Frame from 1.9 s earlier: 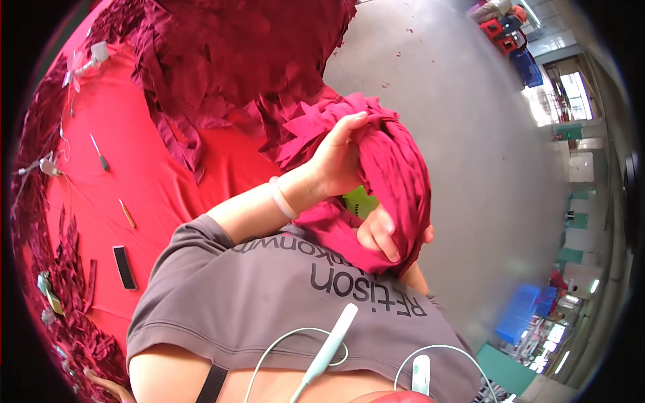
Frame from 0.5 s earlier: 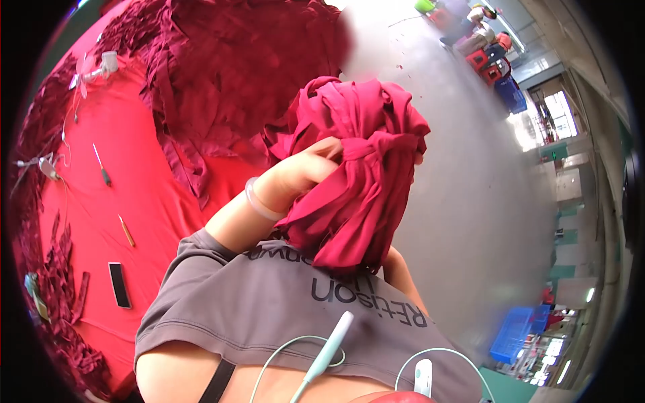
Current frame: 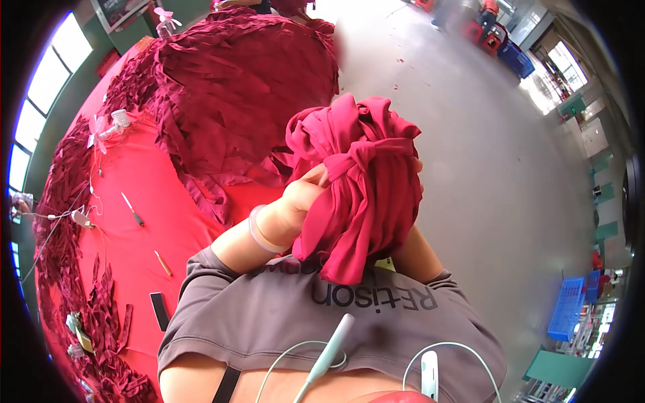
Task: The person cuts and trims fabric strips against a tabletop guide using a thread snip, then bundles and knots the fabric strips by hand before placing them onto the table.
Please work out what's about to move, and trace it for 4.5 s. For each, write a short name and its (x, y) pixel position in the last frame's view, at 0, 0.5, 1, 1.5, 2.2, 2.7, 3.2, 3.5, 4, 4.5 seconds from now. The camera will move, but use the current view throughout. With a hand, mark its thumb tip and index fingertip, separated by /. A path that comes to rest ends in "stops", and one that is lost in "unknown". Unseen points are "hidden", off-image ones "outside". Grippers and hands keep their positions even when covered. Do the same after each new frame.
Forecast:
tied bundle of crimson fabric strips: (358, 181) (336, 195) (352, 221) (343, 222) (344, 227) (347, 225) (345, 229) (341, 227) (333, 227) (337, 232)
left hand: (339, 204)/(373, 169) (312, 185)/(328, 175) (323, 229)/(344, 219) (267, 160)/(279, 156) (322, 199)/(331, 193) (329, 195)/(332, 193) (331, 220)/(321, 216) (315, 188)/(322, 197) (288, 171)/(286, 198) (317, 210)/(319, 203)
right hand: (399, 176)/(367, 160) (390, 239)/(321, 225) (373, 247)/(323, 218) (410, 263)/(366, 235) (411, 262)/(363, 232) (413, 260)/(366, 231) (411, 257)/(362, 230) (411, 255)/(361, 228) (406, 250)/(355, 225) (405, 249)/(353, 225)

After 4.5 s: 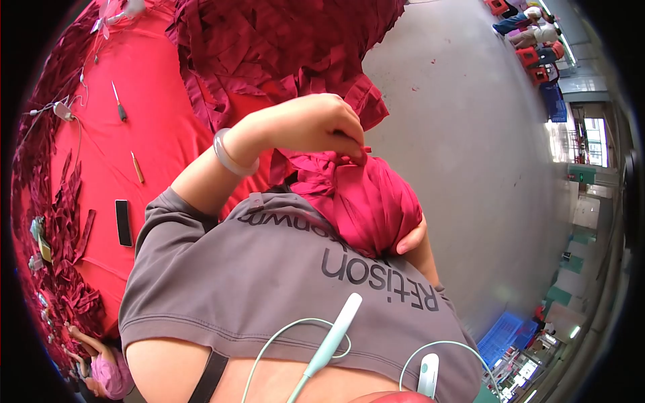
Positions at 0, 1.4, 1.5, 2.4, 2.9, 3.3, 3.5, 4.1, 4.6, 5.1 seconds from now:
tied bundle of crimson fabric strips: (363, 191) (396, 185) (397, 193) (418, 187) (421, 204) (399, 179) (394, 187) (399, 210) (396, 206) (415, 208)
left hand: (353, 160)/(356, 153) (404, 147)/(414, 169) (406, 157)/(410, 168) (418, 169)/(424, 164) (402, 175)/(410, 201) (402, 148)/(411, 159) (393, 145)/(402, 158) (392, 173)/(397, 194) (404, 179)/(413, 190) (396, 158)/(406, 176)
right hand: (423, 235)/(380, 189) (412, 215)/(377, 202) (403, 216)/(380, 209) (420, 213)/(408, 208) (425, 236)/(449, 226) (399, 208)/(388, 206) (410, 217)/(395, 213) (420, 248)/(412, 228) (380, 258)/(379, 259) (430, 252)/(422, 229)

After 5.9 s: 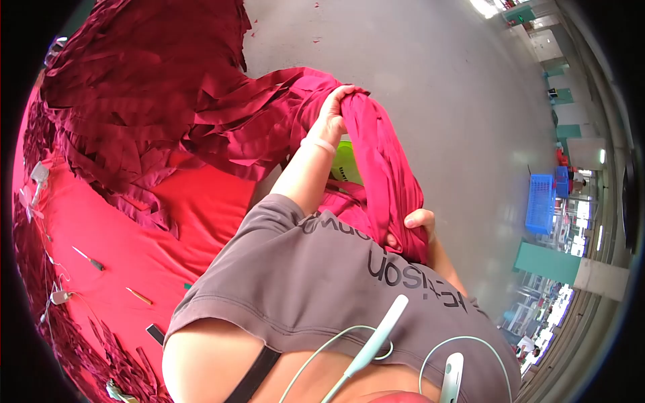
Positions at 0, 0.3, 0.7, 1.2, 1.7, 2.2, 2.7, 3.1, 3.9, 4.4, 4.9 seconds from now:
tied bundle of crimson fabric strips: (373, 141) (350, 144) (392, 102) (449, 154) (470, 80) outside outside (77, 169) (60, 342) (145, 304) (145, 304)
left hand: (353, 87)/(355, 88) (326, 95)/(328, 95) (344, 50)/(359, 51) (398, 165)/(399, 137) (366, 87)/(358, 54) (152, 162)/(119, 75) outside/(116, 389) outside (120, 389)/(111, 383) (186, 365)/(183, 360) (230, 339)/(221, 339)
right hand: (414, 219)/(375, 213) (408, 212)/(357, 202) (480, 202)/(440, 168) (554, 282)/(518, 291) (552, 225)/(532, 185) (478, 98)/(459, 58) (339, 60)/(296, 10) unknown

